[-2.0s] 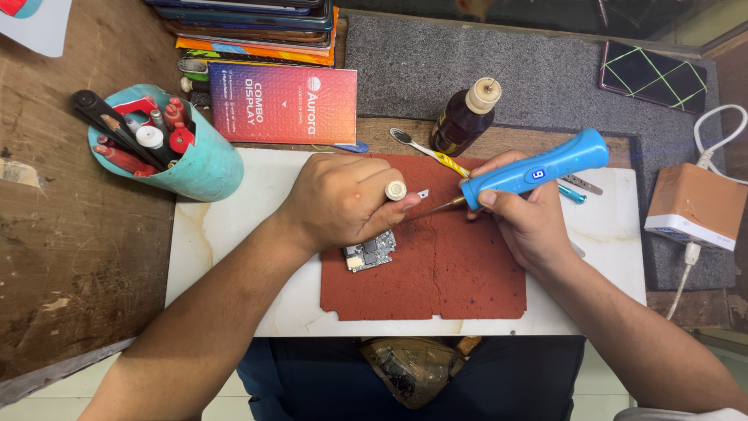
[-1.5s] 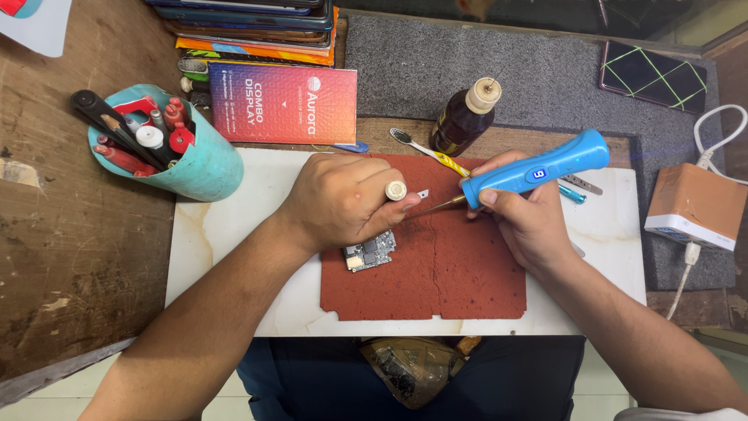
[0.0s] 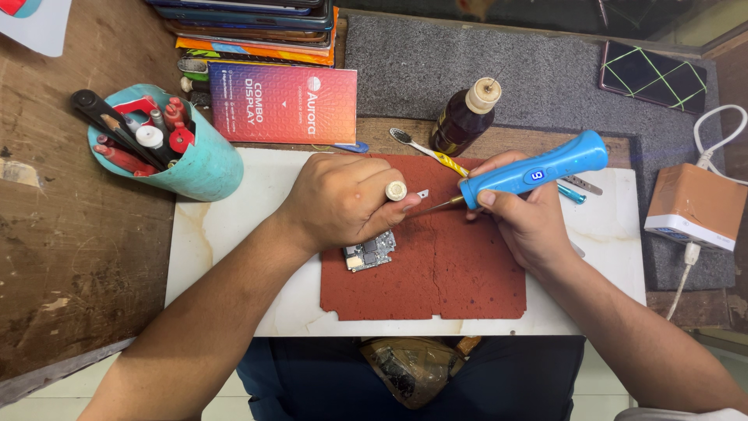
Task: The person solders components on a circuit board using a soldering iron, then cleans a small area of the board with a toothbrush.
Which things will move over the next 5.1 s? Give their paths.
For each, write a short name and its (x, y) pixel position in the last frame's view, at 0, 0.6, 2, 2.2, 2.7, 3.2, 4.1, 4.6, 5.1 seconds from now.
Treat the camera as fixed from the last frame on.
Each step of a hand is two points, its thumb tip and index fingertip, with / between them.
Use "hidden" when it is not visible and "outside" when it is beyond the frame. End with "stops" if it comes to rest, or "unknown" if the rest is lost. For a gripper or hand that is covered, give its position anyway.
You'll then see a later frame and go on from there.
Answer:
small circuit board: (369, 249) (369, 250) (417, 225) (406, 199) (399, 196) stops
slim hand tool with cream round cap: (396, 191) (396, 192) (392, 196) (388, 211) (388, 215) (391, 211) stops
left hand: (419, 202)/(386, 197) (418, 203)/(385, 199) (423, 222)/(385, 211) (423, 236)/(376, 214) (422, 225)/(369, 217) (421, 215)/(375, 213) stops
right hand: (483, 195)/(480, 174) (482, 197)/(479, 175) (498, 188)/(485, 168) (497, 190)/(487, 171) (488, 192)/(483, 171) (484, 197)/(482, 173) stops

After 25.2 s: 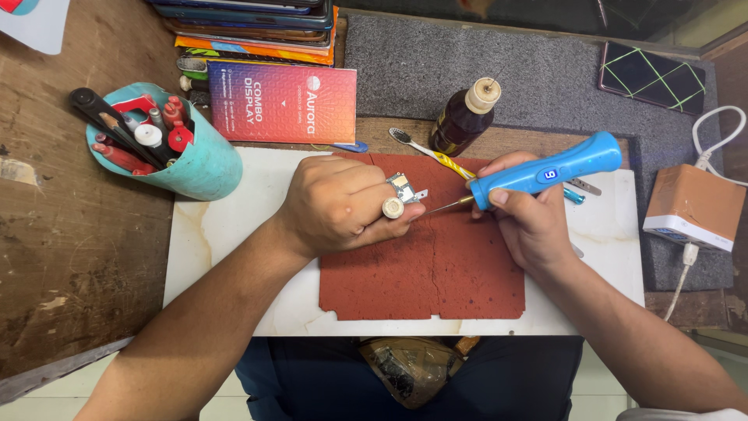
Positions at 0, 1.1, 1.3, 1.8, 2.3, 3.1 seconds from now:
blue cordless soldering iron: (543, 173) (698, 135) (626, 122) (569, 54) stops
yellow and white toothbrush: (450, 163) (450, 163) (450, 163) (450, 163) (454, 163) (431, 212)
left hand: (424, 212)/(374, 211) (427, 209)/(377, 210) (428, 208)/(379, 209) (431, 209)/(383, 209) (426, 210)/(387, 206) (421, 214)/(396, 205)
right hand: (494, 194)/(490, 172) (699, 137)/(663, 116) (621, 110)/(595, 99) (576, 103)/(566, 96) (462, 204)/(466, 187) (431, 227)/(422, 200)

